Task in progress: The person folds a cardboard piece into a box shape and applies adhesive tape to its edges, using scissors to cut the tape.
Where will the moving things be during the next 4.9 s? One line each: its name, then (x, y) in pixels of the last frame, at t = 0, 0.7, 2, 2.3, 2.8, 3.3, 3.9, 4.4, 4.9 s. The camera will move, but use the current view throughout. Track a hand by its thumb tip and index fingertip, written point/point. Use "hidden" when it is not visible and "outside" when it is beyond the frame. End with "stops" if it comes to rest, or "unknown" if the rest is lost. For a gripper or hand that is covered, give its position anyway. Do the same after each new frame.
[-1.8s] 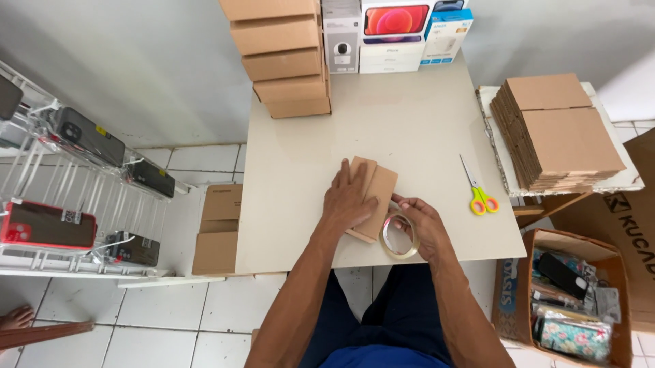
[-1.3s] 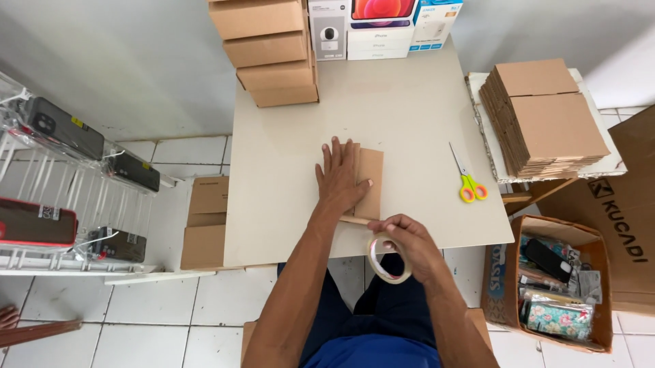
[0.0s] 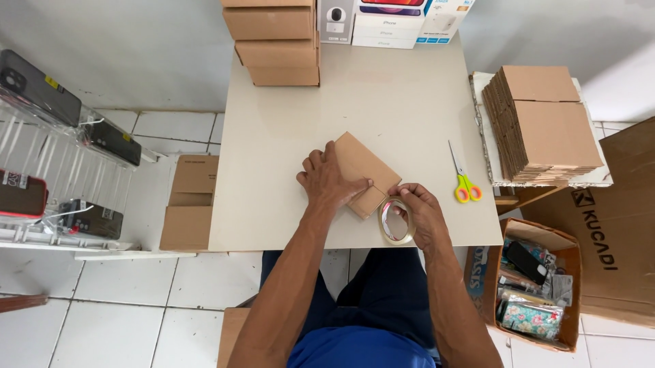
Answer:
small brown cardboard box: (362, 175) (359, 181) (363, 181) (360, 181) (361, 178) (367, 184) (370, 206) (366, 195) (361, 194)
roll of clear adhesive tape: (396, 222) (395, 225) (403, 237) (400, 237) (401, 238) (382, 252) (398, 252) (401, 257) (384, 242)
left hand: (372, 186)/(330, 144) (324, 179)/(323, 171) (357, 185)/(355, 167) (384, 195)/(381, 172) (387, 189)/(389, 172) (393, 185)/(384, 156) (399, 193)/(399, 180) (365, 168)/(352, 158) (352, 166)/(336, 163)
right hand: (400, 191)/(398, 188) (397, 197)/(394, 198) (406, 206)/(403, 208) (404, 208)/(400, 208) (405, 209)/(400, 209) (389, 222)/(385, 222) (397, 220)/(393, 221) (402, 223)/(399, 223) (390, 208)/(386, 207)

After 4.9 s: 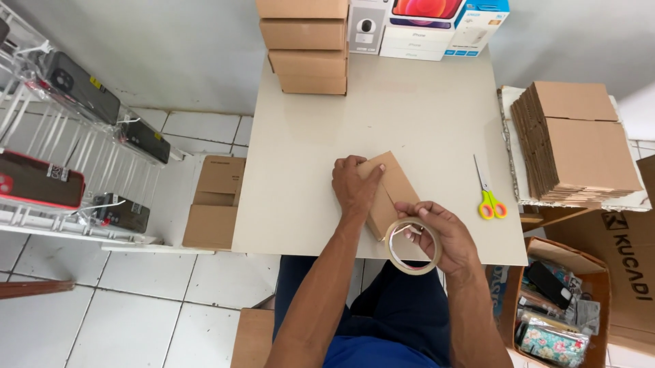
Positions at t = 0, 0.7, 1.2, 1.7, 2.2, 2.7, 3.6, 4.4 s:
small brown cardboard box: (389, 196) (389, 193) (394, 198) (397, 200) (400, 213) (400, 216) (398, 208) (399, 208)
roll of clear adhesive tape: (412, 245) (404, 193) (401, 202) (408, 197) hidden hidden hidden (394, 180)
left hand: (381, 167)/(365, 163) (376, 171)/(358, 174) (379, 174)/(365, 174) (383, 178)/(380, 180) (392, 182)/(389, 163) (388, 177)/(390, 184) (382, 179)/(395, 167) (381, 162)/(392, 161)
right hand: (421, 211)/(416, 210) (379, 165)/(379, 171) (417, 169)/(406, 169) (407, 166)/(404, 165) (384, 174)/(379, 173) (382, 178)/(375, 178) (389, 170)/(376, 167) (393, 171)/(386, 158)

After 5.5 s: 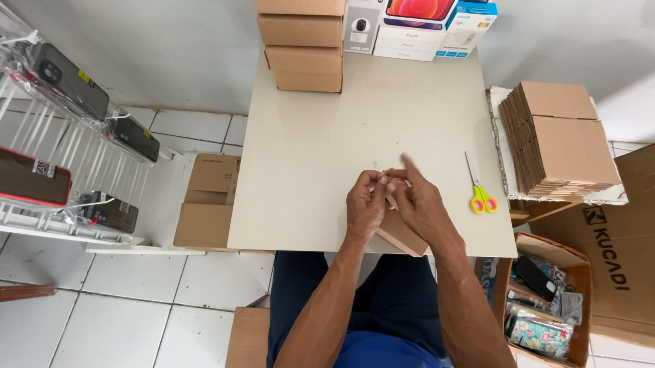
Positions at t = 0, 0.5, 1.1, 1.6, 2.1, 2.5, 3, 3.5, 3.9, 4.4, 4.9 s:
small brown cardboard box: (397, 223) (398, 223) (406, 224) (407, 224) (409, 221) (413, 208) (411, 205) (405, 206) stops
roll of clear adhesive tape: (395, 190) (394, 190) (400, 189) (405, 187) (413, 188) (434, 184) (427, 231) (410, 222) (405, 213) stops
left hand: (384, 176)/(387, 180) (388, 179)/(389, 183) (384, 183)/(391, 182) (384, 182)/(387, 182) (380, 185)/(389, 182) (387, 202)/(385, 169) (397, 199)/(381, 174) (396, 197)/(375, 181) (381, 192)/(371, 182) (374, 191)/(372, 183) (368, 193)/(370, 183)
right hand: (391, 190)/(400, 158) (398, 194)/(388, 178) (398, 190)/(390, 180) (395, 188)/(393, 182) (403, 185)/(400, 183) (422, 179)/(422, 181) (426, 203)/(424, 206) (404, 194)/(401, 198) (381, 182)/(385, 191) (378, 192)/(380, 197) (378, 186)/(379, 190)

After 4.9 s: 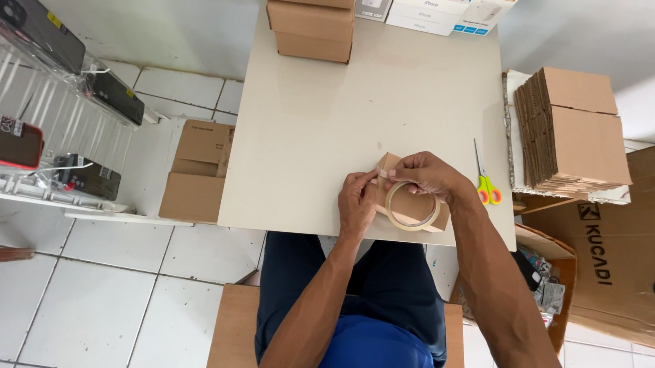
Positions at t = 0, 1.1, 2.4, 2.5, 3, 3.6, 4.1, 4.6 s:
left hand: (374, 181)/(377, 171) (374, 169)/(376, 175) (372, 175)/(361, 171) (370, 177)/(357, 171) (373, 190)/(375, 178) (375, 191)/(389, 181) (379, 193)/(392, 168) (380, 193)/(389, 168)
right hand: (387, 176)/(388, 180) (385, 178)/(388, 181) (382, 182)/(385, 185) (383, 181)/(385, 184) (384, 183)/(385, 185) (385, 180)/(386, 186) (390, 188)/(390, 188) (399, 191)/(391, 185)

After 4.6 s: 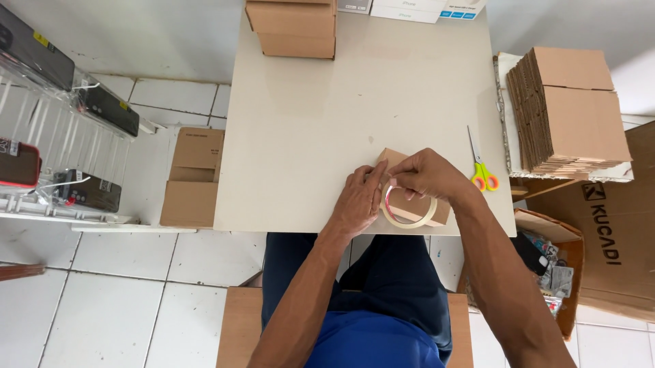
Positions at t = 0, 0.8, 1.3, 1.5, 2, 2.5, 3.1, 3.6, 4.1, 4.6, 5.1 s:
roll of clear adhesive tape: (408, 203) (422, 193) (441, 189) (445, 195) (452, 194) (456, 196) (458, 191) (476, 192) stops
left hand: (378, 187)/(386, 161) (377, 187)/(384, 161) (377, 188)/(384, 162) (376, 186)/(385, 161) (398, 189)/(385, 160) (408, 190)/(412, 175) (421, 193)/(415, 160) (419, 196)/(407, 165) (418, 197)/(406, 165) (423, 204)/(413, 169) (421, 203)/(412, 171)
right hand: (396, 184)/(389, 178) (419, 171)/(411, 166) (434, 184)/(431, 177) (449, 183)/(446, 187) (451, 189)/(454, 199) (453, 190)/(456, 208) (459, 181)/(470, 191) (461, 181)/(481, 184) (464, 186)/(476, 187) stops

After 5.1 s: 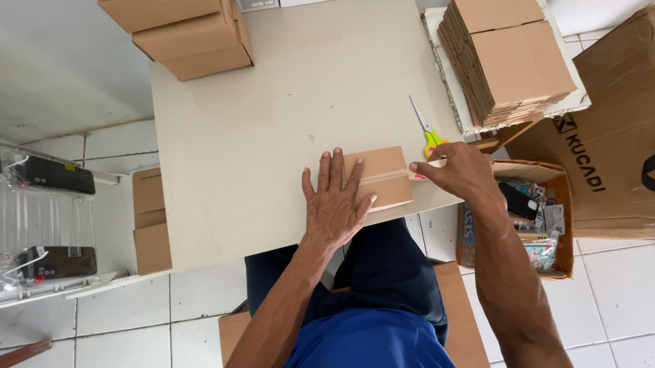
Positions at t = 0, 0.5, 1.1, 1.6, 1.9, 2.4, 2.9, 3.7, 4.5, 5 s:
left hand: (375, 194)/(361, 163) (373, 195)/(352, 159) (368, 192)/(361, 164) (366, 197)/(373, 169) (372, 199)/(377, 170) (384, 199)/(389, 172) (388, 198)/(396, 172) (388, 199)/(390, 168) (388, 200)/(394, 175) (389, 200)/(393, 173)

